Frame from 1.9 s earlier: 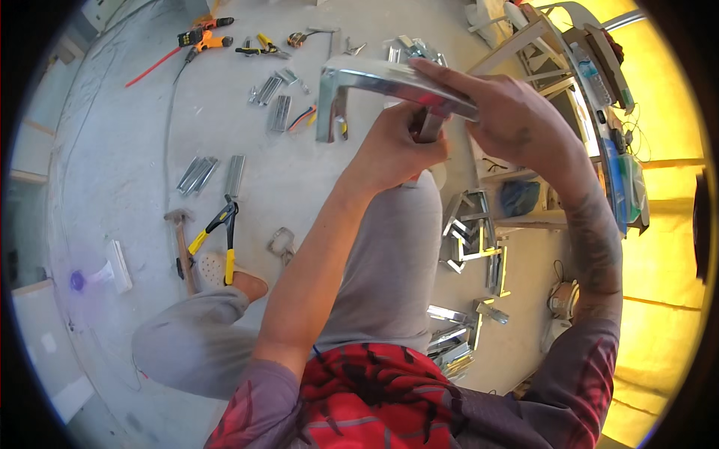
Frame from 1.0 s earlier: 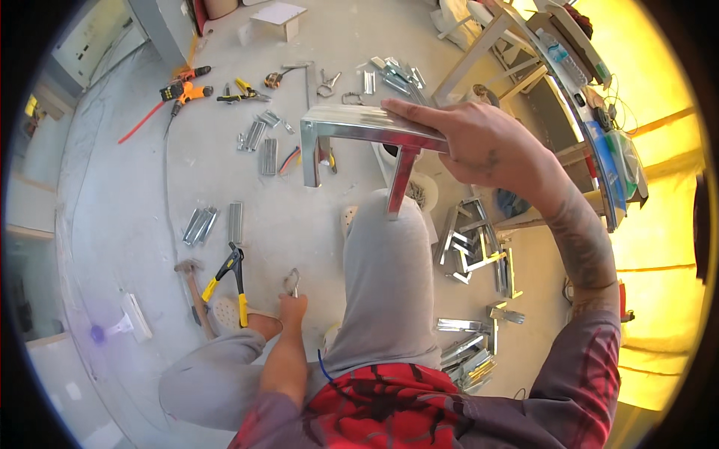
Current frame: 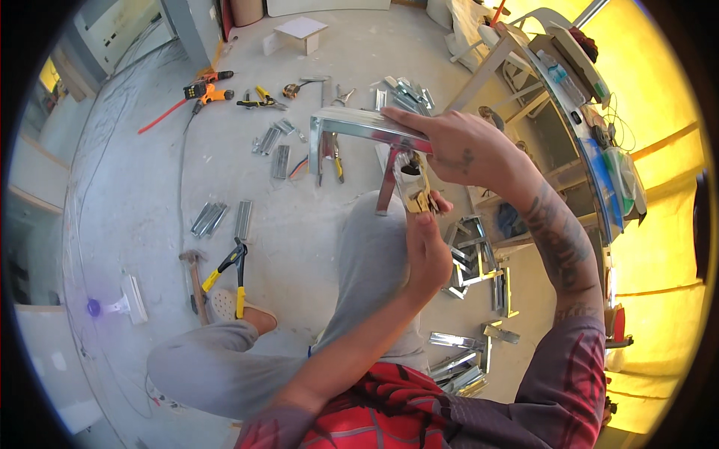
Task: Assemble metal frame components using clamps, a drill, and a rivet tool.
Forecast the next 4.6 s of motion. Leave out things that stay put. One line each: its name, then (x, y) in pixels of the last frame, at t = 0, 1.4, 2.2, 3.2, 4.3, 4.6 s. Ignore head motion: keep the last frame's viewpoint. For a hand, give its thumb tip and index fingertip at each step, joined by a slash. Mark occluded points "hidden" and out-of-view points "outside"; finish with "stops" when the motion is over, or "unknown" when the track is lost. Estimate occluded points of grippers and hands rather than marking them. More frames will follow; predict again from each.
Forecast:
F-shaped metal channel frame: (368, 128) (373, 128) (292, 79) (194, 240) (264, 201) (291, 224)
locking C-clamp pliers: (418, 191) (410, 177) (285, 202) (226, 276) (265, 206) (291, 224)
left hand: (422, 211)/(442, 198) (420, 185)/(439, 193) (343, 207)/(316, 207) (234, 275)/(244, 257) (256, 391)/(255, 363) (292, 390)/(279, 392)
right hand: (442, 149)/(392, 103) (445, 147)/(392, 105) (357, 133)/(329, 74) (245, 225)/(195, 222) (280, 213)/(283, 204) (307, 225)/(306, 219)

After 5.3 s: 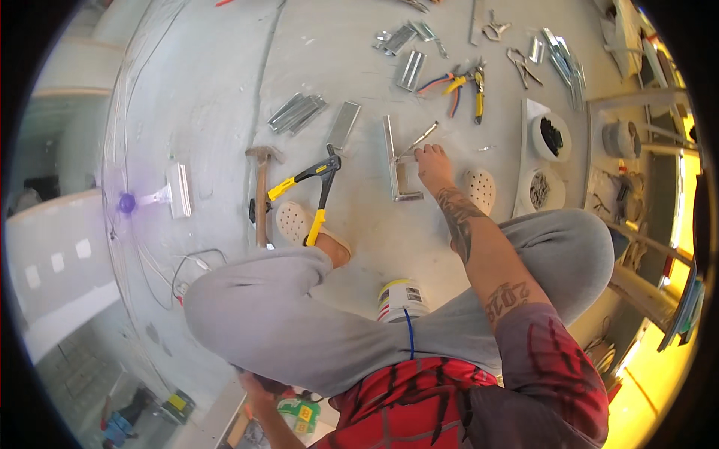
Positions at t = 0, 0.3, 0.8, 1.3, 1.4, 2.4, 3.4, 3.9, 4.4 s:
red electric drill: (270, 385) (147, 266) (379, 161) (380, 158) (379, 158) (391, 160) (385, 164) (385, 165) (388, 157)
left hand: (251, 357)/(249, 347) (153, 317)/(136, 290) (346, 190)/(349, 150) (350, 186)/(352, 152) (351, 185)/(352, 152) (373, 186)/(367, 152) (369, 187)/(362, 156) (373, 189)/(364, 158) (377, 185)/(367, 157)
right hand: (423, 158)/(420, 151) (415, 159)/(409, 153) (412, 162)/(408, 157) stops

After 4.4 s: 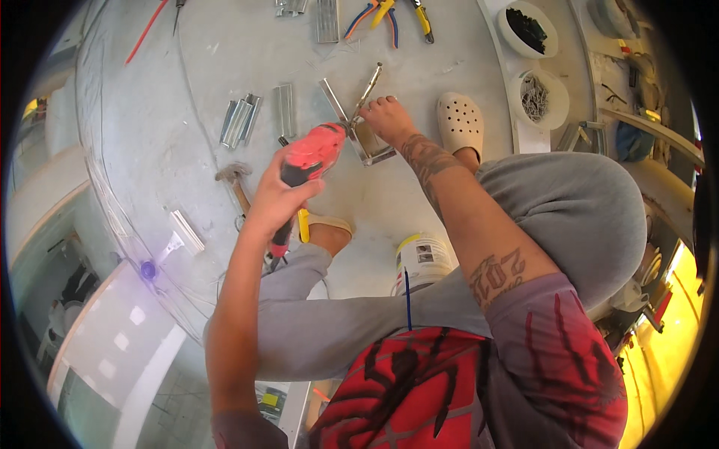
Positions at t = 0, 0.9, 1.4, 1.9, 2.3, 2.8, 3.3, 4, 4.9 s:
red electric drill: (311, 155) (272, 352) hidden hidden hidden hidden hidden hidden hidden
black rivet gun with yellow handles: (302, 220) (302, 220) (302, 220) (302, 220) (302, 220) (297, 189) (281, 208) (190, 417) (182, 371)
small silver rivet: hidden hidden hidden hidden hidden hidden hidden (124, 400) (127, 375)
left hand: (319, 182)/(305, 150) (295, 357)/(267, 354) (365, 285)/(345, 282) (274, 278)/(262, 272) (165, 217)/(159, 205) (275, 196)/(264, 174) (276, 176)/(271, 169) (211, 335)/(176, 347) (201, 335)/(171, 348)
right hand: (374, 116)/(369, 113) (396, 88)/(394, 64) outside (566, 102)/(565, 99) (523, 88)/(524, 86) (523, 92)/(526, 83) (566, 68)/(560, 52) (99, 410)/(62, 367) (111, 369)/(86, 364)

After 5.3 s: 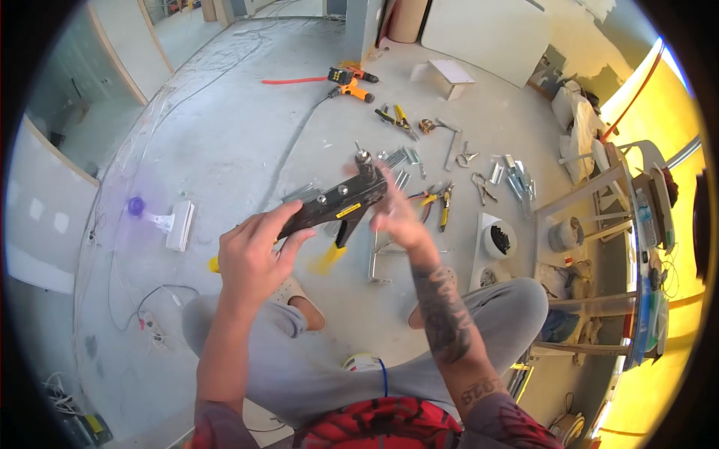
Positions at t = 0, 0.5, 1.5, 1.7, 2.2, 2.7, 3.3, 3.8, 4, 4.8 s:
black rivet gun with yellow handles: (326, 210) (370, 202) (368, 274) (369, 276) (371, 266) (366, 269) (368, 268) (369, 263) (369, 266) (333, 243)
left hand: (306, 228)/(296, 204) (350, 266)/(326, 203) (361, 291)/(363, 290) (365, 295)/(362, 295) (367, 290)/(363, 291) (362, 296)/(355, 288) (367, 289)/(360, 284) (360, 280)/(352, 274) (362, 290)/(358, 289) (309, 256)/(311, 256)
right hand: (351, 230)/(351, 153) (354, 204)/(341, 195) (354, 266)/(356, 270) (355, 269)/(355, 278) (369, 258)/(353, 266) (368, 261)/(354, 266) (366, 262)/(357, 266) (365, 261)/(356, 266) (362, 259)/(354, 266) (334, 248)/(313, 257)

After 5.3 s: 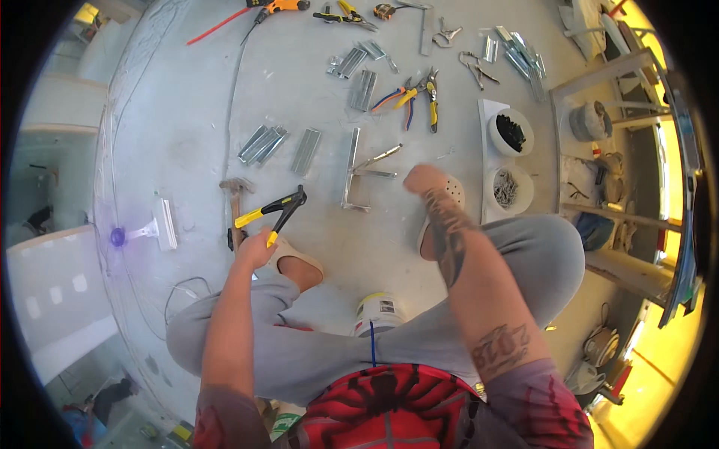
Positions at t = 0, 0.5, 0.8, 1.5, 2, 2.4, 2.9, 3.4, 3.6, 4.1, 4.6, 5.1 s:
F-shaped metal channel frame: (352, 171) (355, 174) (347, 158) (335, 170) (352, 195) (319, 123) (275, 214) (246, 218) (169, 194) (687, 174) (635, 153) (636, 148)
locking C-clamp pliers: (377, 158) (376, 166) (372, 178) (372, 189) (385, 235) (279, 217) (225, 223) (205, 263) (203, 282) (425, 173) (507, 156) (515, 161)
black rivet gun with yellow handles: (275, 213) (283, 232) stops
left hand: (277, 242)/(269, 233) (327, 255)/(324, 245) (386, 213)/(384, 216) (378, 210)/(386, 214) (375, 217)/(380, 222) (298, 211)/(301, 214) (255, 236)/(245, 217) (256, 270)/(218, 250) (233, 267)/(177, 263) (486, 192)/(471, 155) (547, 187)/(534, 132) (556, 186)/(548, 135)
right hand: (411, 179)/(411, 175) (390, 158)/(386, 157) (376, 186)/(383, 182) (380, 193)/(388, 194) (384, 196)/(382, 185) (339, 136)/(337, 122) (250, 181)/(228, 159) (222, 133)/(180, 114) (254, 120)/outside (647, 171)/(604, 48) (595, 193)/(576, 86) (581, 172)/(599, 138)

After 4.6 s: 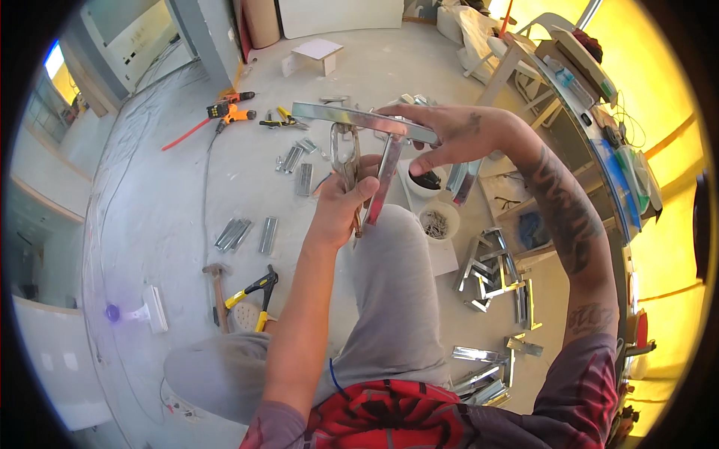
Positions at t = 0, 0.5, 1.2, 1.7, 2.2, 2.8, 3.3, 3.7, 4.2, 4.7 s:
F-shaped metal channel frame: (382, 126) (383, 124) (382, 132) (385, 131) (388, 133) (401, 131) (390, 133) (390, 136) (391, 138) (398, 137)
locking C-clamp pliers: (349, 171) (356, 172) (333, 208) (322, 308) (308, 302) (308, 225) (311, 224) (314, 218) (320, 218) (351, 180)
left hand: (376, 175)/(380, 156) (389, 174)/(387, 153) (342, 221)/(347, 217) (322, 304)/(328, 307) (303, 283)/(320, 301) (293, 216)/(328, 230) (295, 220)/(334, 230) (299, 218)/(339, 225) (299, 214)/(340, 221) (334, 203)/(357, 195)
right hand: (408, 163)/(388, 116) (391, 157)/(422, 136) (396, 159)/(382, 113) (392, 163)/(384, 114) (405, 159)/(391, 117) (410, 169)/(422, 118) (395, 161)/(419, 131) (397, 167)/(427, 144) (406, 165)/(426, 140) (410, 167)/(409, 123)

